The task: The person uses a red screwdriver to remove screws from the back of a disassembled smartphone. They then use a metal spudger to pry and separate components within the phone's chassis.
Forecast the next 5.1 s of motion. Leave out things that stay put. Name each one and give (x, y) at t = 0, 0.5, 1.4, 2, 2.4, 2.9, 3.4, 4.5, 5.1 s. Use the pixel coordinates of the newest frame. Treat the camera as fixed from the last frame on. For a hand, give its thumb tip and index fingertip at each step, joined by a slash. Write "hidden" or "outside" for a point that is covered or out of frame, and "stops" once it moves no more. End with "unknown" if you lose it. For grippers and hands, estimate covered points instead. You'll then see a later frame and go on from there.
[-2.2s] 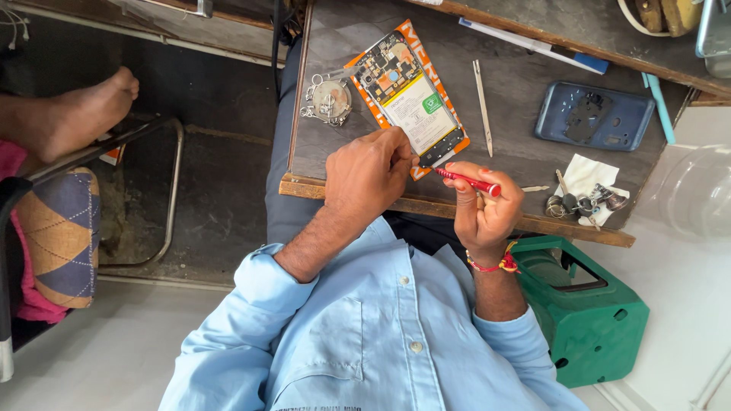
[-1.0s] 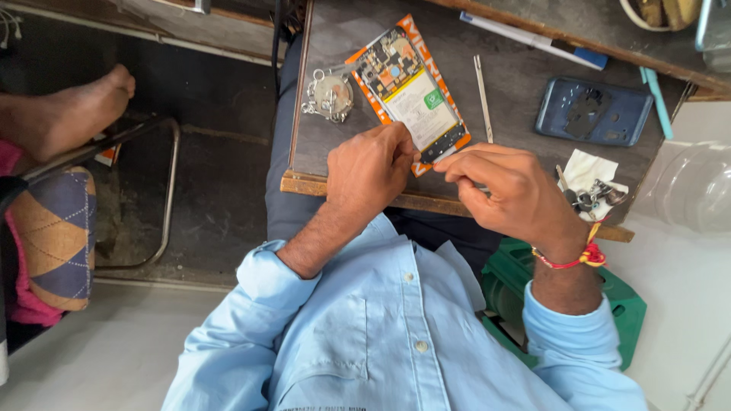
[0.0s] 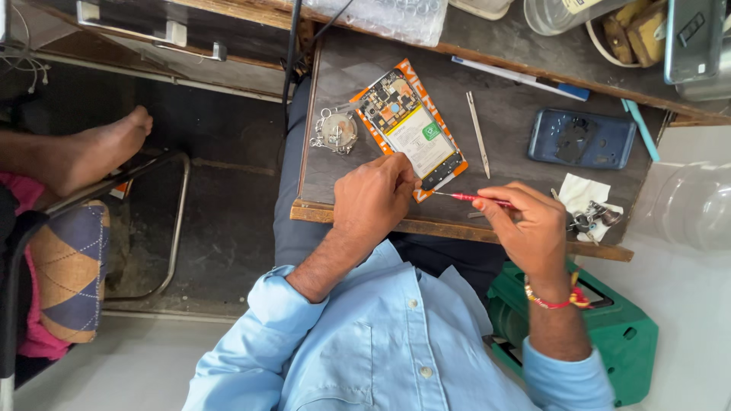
red screwdriver: (472, 199) (499, 232) (586, 223) (474, 182) (469, 179) (441, 169) (439, 164) stops
left hand: (408, 181)/(405, 181) (467, 213)/(468, 209) (408, 182)/(400, 178) (422, 175)/(403, 176) stops
right hand: (479, 199)/(482, 190) (502, 235)/(502, 226) (600, 240)/(600, 220) (473, 187)/(497, 175) (469, 182)/(492, 170) (458, 173)/(458, 170) (436, 165)/(467, 160) (455, 177)/(454, 168) (454, 171)/(453, 165)

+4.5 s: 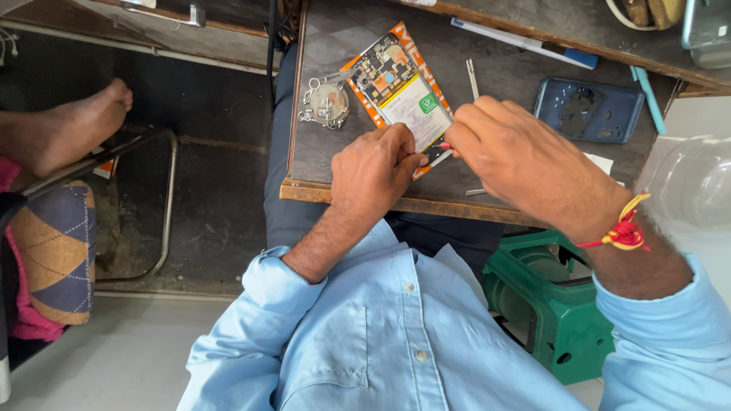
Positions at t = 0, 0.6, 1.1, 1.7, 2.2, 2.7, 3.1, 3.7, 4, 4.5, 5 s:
red screwdriver: (448, 146) (445, 143) (478, 146) (475, 169) (477, 169) (488, 185) (573, 215) (581, 217) (500, 165) (489, 164) (476, 164)
left hand: (425, 157)/(402, 155) (426, 156)/(401, 153) (427, 156)/(402, 154) (428, 156)/(405, 155) (431, 156)/(406, 154) (454, 191)/(446, 146) (531, 128)/(534, 126) (447, 135)/(435, 128) (434, 160)/(413, 157) stops
right hand: (464, 158)/(464, 148) (463, 151)/(463, 144) (475, 153)/(486, 146) (483, 174)/(480, 165) (485, 174)/(482, 165) (501, 189)/(493, 182) (582, 222)/(579, 213) (591, 228)/(592, 225) (499, 167)/(531, 151) (491, 167)/(516, 156) (469, 159)/(490, 157)

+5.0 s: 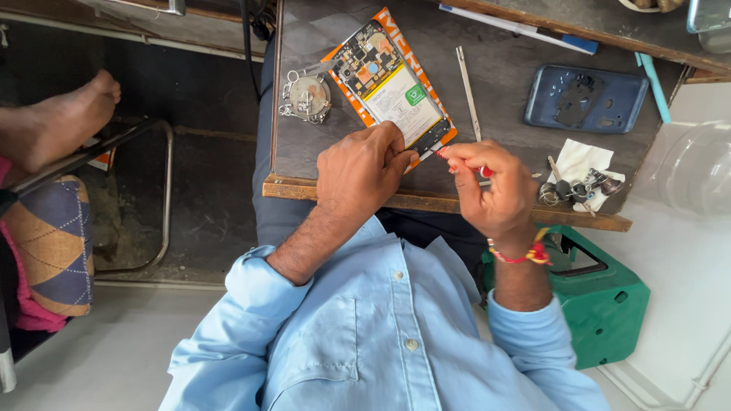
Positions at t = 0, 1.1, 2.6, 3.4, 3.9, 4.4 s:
red screwdriver: (459, 161) (445, 148) (490, 166) (575, 214) (559, 198) (478, 138)
left hand: (416, 156)/(392, 153) (417, 156)/(393, 154) (417, 156)/(393, 156) (567, 97)/(574, 79) (421, 161)/(420, 157) (412, 169)/(421, 148)
right hand: (453, 156)/(473, 154) (446, 162)/(465, 144) (488, 166)/(494, 162) (582, 219)/(587, 215) (566, 194)/(571, 189) (487, 142)/(511, 124)

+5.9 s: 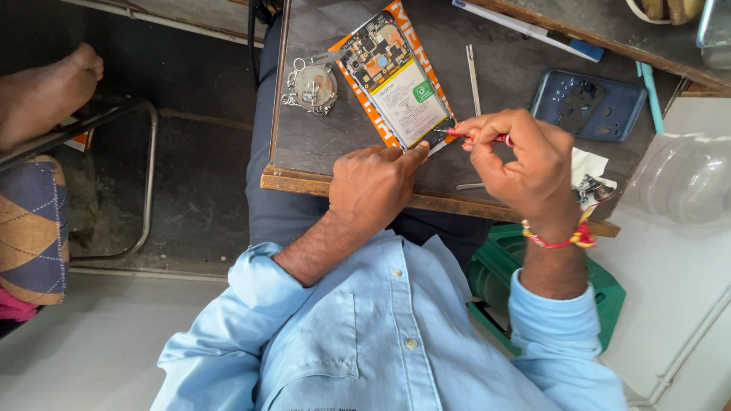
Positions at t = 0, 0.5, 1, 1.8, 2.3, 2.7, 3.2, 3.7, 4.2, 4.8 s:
red screwdriver: (472, 135) (452, 129) (451, 130) (457, 121) (441, 128) (456, 127) (494, 154) (466, 162) stops
right hand: (475, 130)/(487, 134) (451, 131)/(492, 122) (490, 141)/(484, 135) (459, 139)/(492, 113) (478, 147)/(456, 132) (463, 143)/(475, 126) (501, 160)/(503, 147) (474, 171)/(472, 159) stops

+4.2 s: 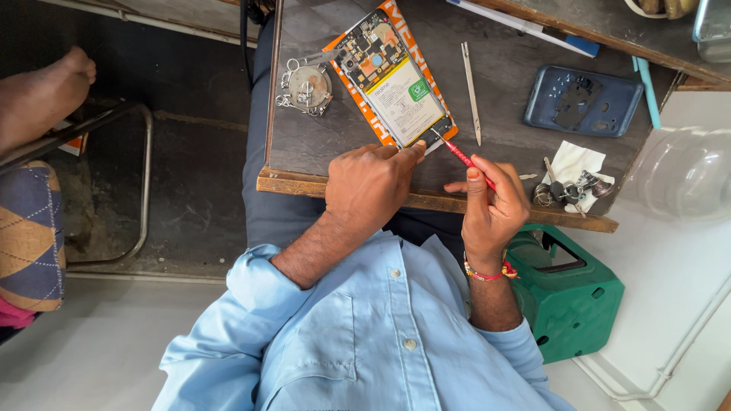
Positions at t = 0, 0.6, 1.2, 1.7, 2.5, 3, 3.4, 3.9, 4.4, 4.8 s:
red screwdriver: (464, 159) (464, 160) (465, 160) (468, 160) (480, 165) (472, 158) stops
right hand: (472, 168)/(470, 156) (473, 168)/(472, 156) (473, 168)/(471, 156) (475, 166)/(472, 156) (479, 167)/(489, 158) (469, 161)/(479, 151) stops

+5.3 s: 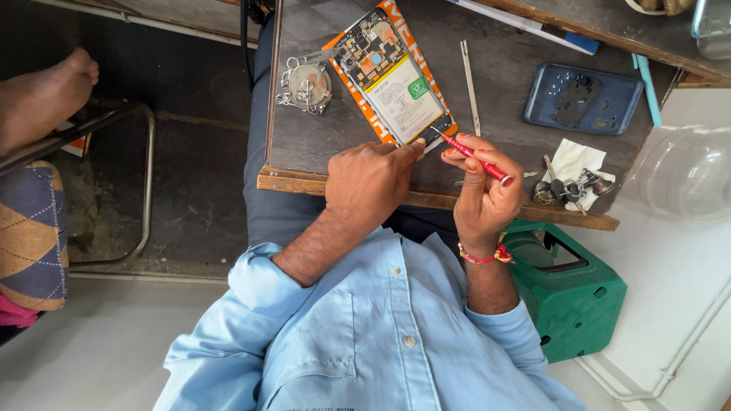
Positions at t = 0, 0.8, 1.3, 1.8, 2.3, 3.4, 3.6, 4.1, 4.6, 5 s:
red screwdriver: (472, 156) (473, 155) (473, 154) (472, 144) (445, 123) (505, 197) (556, 206) (589, 217) (483, 148) (474, 143)
left hand: (412, 157)/(419, 146) (413, 157)/(420, 146) (413, 156)/(418, 146) (411, 159)/(419, 145) (413, 159)/(420, 139) (468, 173)/(470, 160) (518, 125)/(516, 122) (461, 126)/(454, 118) (408, 157)/(408, 148) (408, 155)/(406, 147)
right hand: (472, 160)/(482, 149) (474, 157)/(482, 148) (472, 156)/(481, 147) (471, 145)/(472, 144) (437, 132)/(461, 118) (502, 198)/(507, 196) (556, 208)/(558, 206) (592, 221)/(599, 219) (486, 149)/(510, 129) (477, 144)/(495, 129)

